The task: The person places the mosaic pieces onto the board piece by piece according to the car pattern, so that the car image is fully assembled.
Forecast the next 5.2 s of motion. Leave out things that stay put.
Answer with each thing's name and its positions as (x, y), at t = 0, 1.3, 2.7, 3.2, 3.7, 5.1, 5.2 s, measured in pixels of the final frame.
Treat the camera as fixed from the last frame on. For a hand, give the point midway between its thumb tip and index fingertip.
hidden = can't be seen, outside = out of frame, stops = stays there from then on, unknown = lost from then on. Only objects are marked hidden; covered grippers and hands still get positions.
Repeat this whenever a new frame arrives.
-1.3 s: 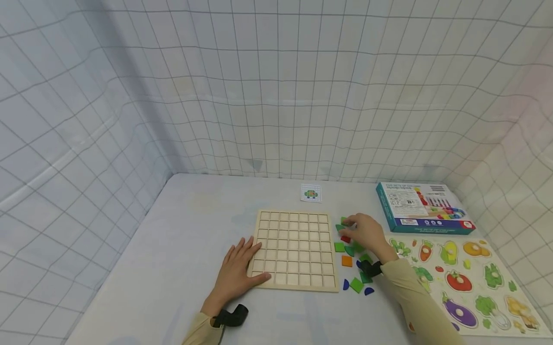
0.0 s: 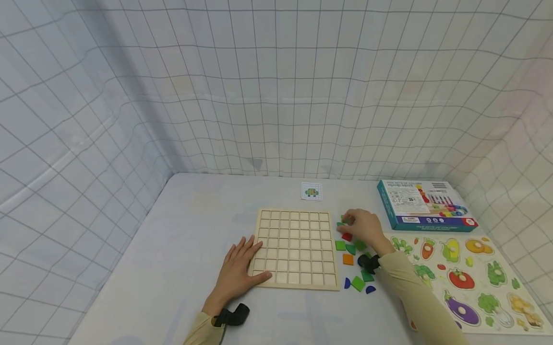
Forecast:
dark green quarter-circle mosaic piece: (340, 225) (343, 227) (300, 229) (286, 233) stops
right hand: (332, 225) (335, 229) (293, 230) (278, 231) (277, 231) (309, 224) (315, 221)

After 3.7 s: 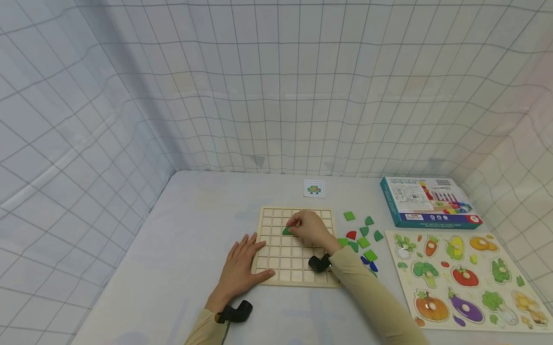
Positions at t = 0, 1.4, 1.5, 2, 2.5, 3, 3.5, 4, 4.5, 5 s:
light green square mosaic piece: (349, 216) (349, 216) (349, 216) (349, 216) (350, 215) (349, 216) (349, 218) (349, 221) (348, 225) (326, 225)
right hand: (279, 229) (311, 221) (318, 219) (340, 214) (344, 216) (341, 217) (340, 219) (340, 222) (338, 226) (315, 226)

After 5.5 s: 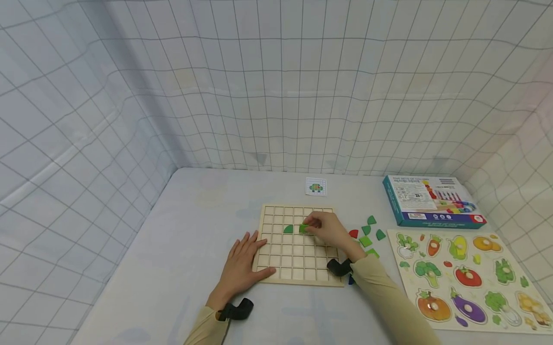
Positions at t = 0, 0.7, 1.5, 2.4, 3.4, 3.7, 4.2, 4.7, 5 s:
right hand: (296, 228) (290, 227) (291, 228) (324, 226) (360, 230) (358, 230) (354, 226) stops

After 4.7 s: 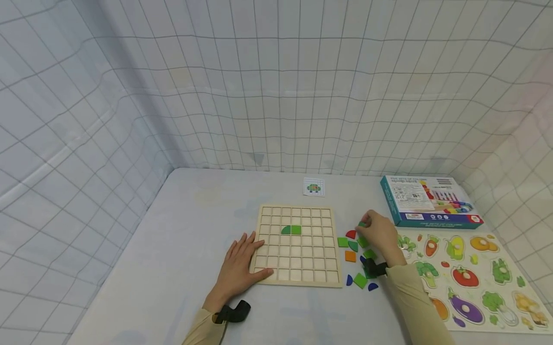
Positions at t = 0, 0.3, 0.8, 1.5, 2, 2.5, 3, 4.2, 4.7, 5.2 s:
dark green quarter-circle mosaic piece: (362, 224) (361, 223) (354, 222) (321, 226) (309, 230) stops
right hand: (350, 226) (349, 226) (344, 222) (313, 227) (301, 230) (298, 230) (297, 230) (302, 234) (333, 224) (358, 219)

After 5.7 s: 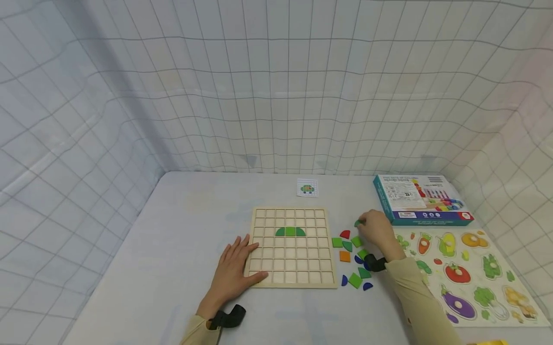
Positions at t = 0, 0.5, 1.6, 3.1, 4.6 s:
dark green quarter-circle mosaic piece: (358, 223) (356, 225) (357, 225) (280, 240) (269, 243)
right hand: (350, 223) (348, 226) (350, 226) (273, 242) (264, 240)

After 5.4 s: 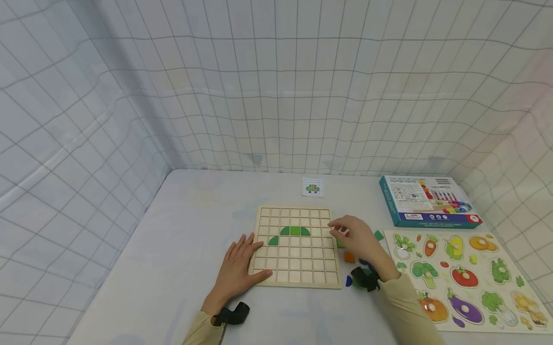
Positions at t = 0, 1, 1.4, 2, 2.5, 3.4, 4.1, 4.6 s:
light green square mosaic piece: hidden (362, 242) (361, 243) (362, 241) (363, 242) (323, 242) (286, 240) (284, 240)
right hand: (320, 230) (349, 244) (351, 244) (351, 244) (352, 244) (311, 244) (278, 240) (275, 239)

